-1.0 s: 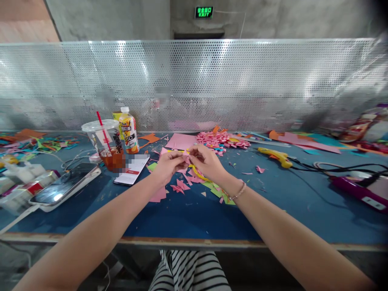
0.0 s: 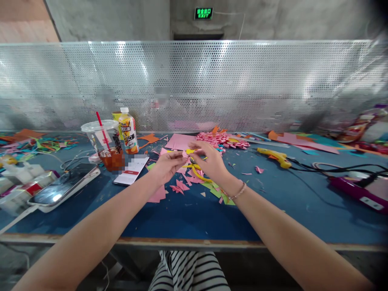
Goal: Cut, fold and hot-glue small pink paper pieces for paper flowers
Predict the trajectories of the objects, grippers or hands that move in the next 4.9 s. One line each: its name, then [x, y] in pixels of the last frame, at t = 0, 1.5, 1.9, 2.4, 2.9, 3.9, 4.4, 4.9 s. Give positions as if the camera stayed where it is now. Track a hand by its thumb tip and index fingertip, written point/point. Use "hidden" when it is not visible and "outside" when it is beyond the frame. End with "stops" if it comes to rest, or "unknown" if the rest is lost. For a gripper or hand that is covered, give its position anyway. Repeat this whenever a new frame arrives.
right hand: [192, 154]/[188, 149] [191, 159]/[191, 159] [191, 159]/[191, 160] [191, 160]/[192, 160] [192, 160]/[190, 161] stops

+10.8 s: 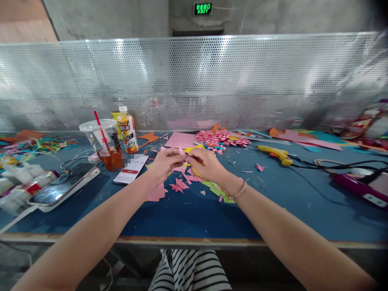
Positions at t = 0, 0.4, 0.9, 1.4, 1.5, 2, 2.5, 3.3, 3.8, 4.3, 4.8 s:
yellow-handled scissors: [194, 168] [194, 168] [194, 168] [194, 168] [194, 168] [194, 168] [195, 165] [196, 167] [209, 154] [204, 159] [199, 163]
red-handled scissors: hidden hidden hidden hidden hidden hidden hidden [200, 166] [204, 168] [207, 170] [210, 172]
left hand: [186, 156]/[182, 153] [188, 160]/[183, 156] [188, 158]/[183, 158] [179, 154]/[177, 161] [175, 157]/[173, 163] [176, 167]/[182, 168] [177, 170]/[181, 171] [180, 170]/[187, 167] [179, 170]/[188, 172] [180, 169]/[187, 171] [181, 174]/[187, 174]
right hand: [190, 157]/[190, 162] [190, 157]/[191, 162] [187, 157]/[189, 162] [191, 159]/[194, 166] [195, 165]/[197, 166] [199, 167]/[198, 163] [196, 168]/[193, 164] [201, 168]/[208, 166] [210, 159]/[214, 159] unknown

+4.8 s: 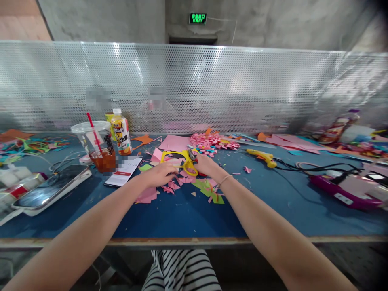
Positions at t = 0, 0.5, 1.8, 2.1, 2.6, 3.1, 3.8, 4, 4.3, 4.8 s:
red-handled scissors: [202, 174] hidden [209, 161] stops
left hand: [174, 175]/[180, 176] [173, 175]/[179, 176] [177, 162]/[178, 164] [177, 160]/[179, 161] [180, 160]/[178, 159] [182, 160]/[178, 160] [177, 162]/[175, 159] [175, 162]/[175, 158] [176, 162]/[176, 159] [176, 158]/[176, 158]

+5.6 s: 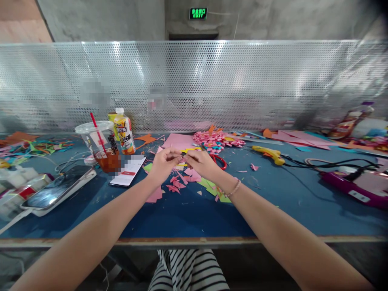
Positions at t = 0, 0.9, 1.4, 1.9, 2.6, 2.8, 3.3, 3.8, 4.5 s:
left hand: [183, 158]/[181, 154] [186, 160]/[183, 163] [187, 160]/[186, 168] [185, 160]/[184, 168] [183, 157]/[182, 166] [183, 156]/[180, 166] [183, 158]/[185, 161] [183, 159]/[180, 153] [181, 159]/[178, 157]
right hand: [186, 157]/[189, 165] [182, 159]/[188, 169] [184, 160]/[190, 168] [183, 158]/[188, 168] [182, 157]/[187, 167] [183, 157]/[188, 167] [184, 154]/[185, 160] [182, 158]/[184, 158] [183, 158]/[179, 158]

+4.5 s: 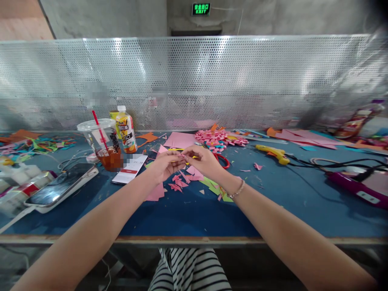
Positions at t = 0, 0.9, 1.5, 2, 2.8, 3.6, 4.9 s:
small folded pink paper piece: [182, 155] [184, 154] [184, 152] [183, 153] [182, 154] [182, 153] [186, 166]
left hand: [183, 158]/[180, 155] [185, 158]/[182, 156] [182, 157]/[183, 157] [182, 157]/[184, 159] [185, 156]/[181, 156] [185, 154]/[180, 154] [180, 172]/[184, 172]
right hand: [185, 157]/[182, 156] [185, 155]/[186, 156] [184, 157]/[186, 154] [186, 158]/[185, 154] [184, 156]/[185, 155] [184, 156]/[186, 156] [191, 168]/[191, 167]

